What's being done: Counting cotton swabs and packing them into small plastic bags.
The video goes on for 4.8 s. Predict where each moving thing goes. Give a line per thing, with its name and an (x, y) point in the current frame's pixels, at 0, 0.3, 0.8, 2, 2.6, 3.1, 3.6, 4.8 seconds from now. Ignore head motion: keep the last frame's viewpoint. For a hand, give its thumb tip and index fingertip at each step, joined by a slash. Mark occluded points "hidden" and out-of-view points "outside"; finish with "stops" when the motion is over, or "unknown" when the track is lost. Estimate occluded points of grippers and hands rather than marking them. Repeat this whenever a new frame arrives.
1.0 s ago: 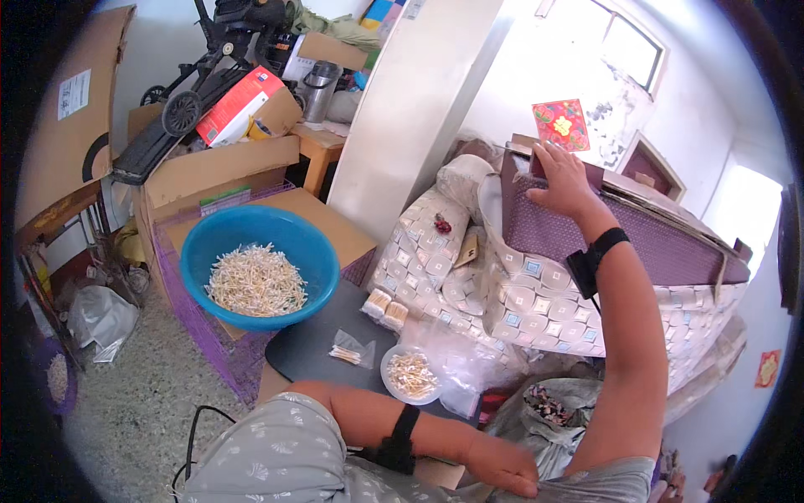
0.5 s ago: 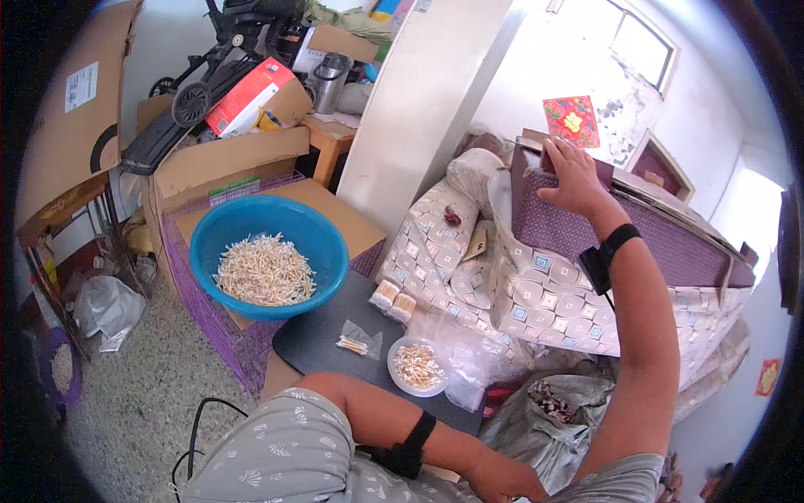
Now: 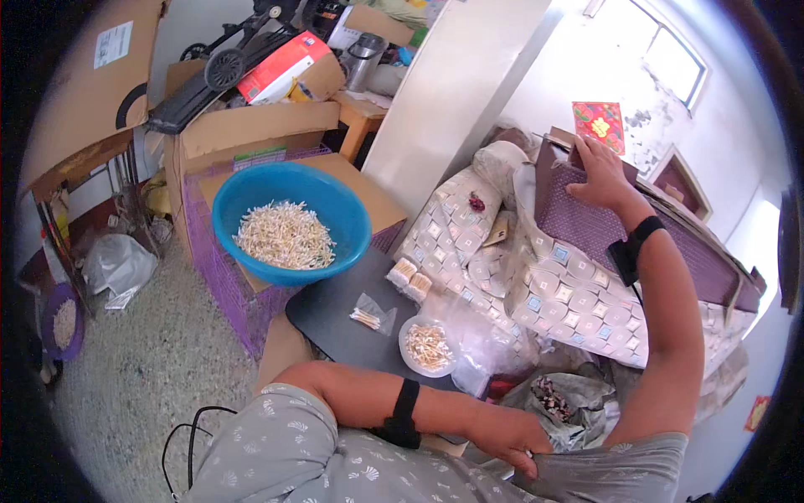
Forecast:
left hand: (528, 477)/(530, 462) (529, 487)/(532, 473) (518, 468)/(515, 461) (466, 494)/(463, 492) (417, 334)/(419, 342) (401, 331)/(406, 341) (428, 344)/(434, 344) (424, 354)/(422, 360)
right hand: (575, 190)/(580, 136) (576, 192)/(580, 143) (570, 174)/(584, 148) (459, 370)/(460, 365) (436, 359)/(439, 354) (435, 356)/(438, 356) (432, 366)/(431, 366) (437, 369)/(439, 368)

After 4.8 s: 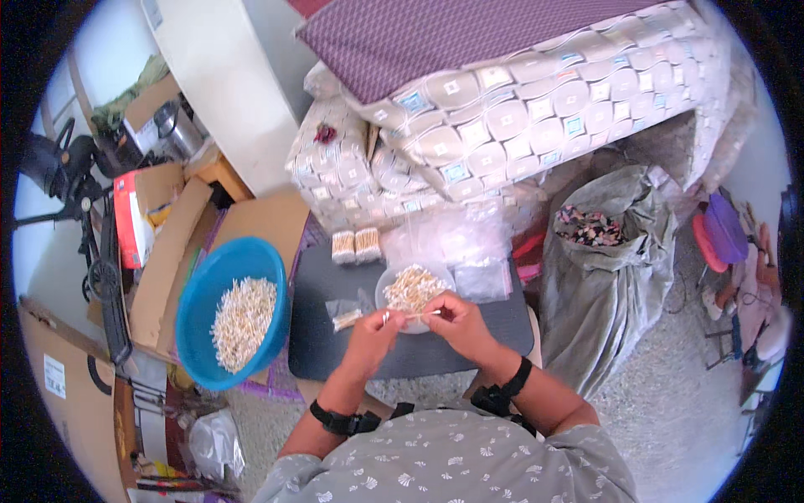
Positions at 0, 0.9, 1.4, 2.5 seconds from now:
small bunch of cotton swabs: (386, 317) (389, 313) (387, 316) (368, 322)
left hand: (402, 317)/(408, 321) (404, 313)/(415, 314) (406, 316)/(414, 316) (361, 309)/(380, 314)
right hand: (427, 318)/(429, 315) (418, 338)/(423, 338) (420, 338)/(424, 337) (450, 311)/(451, 304)

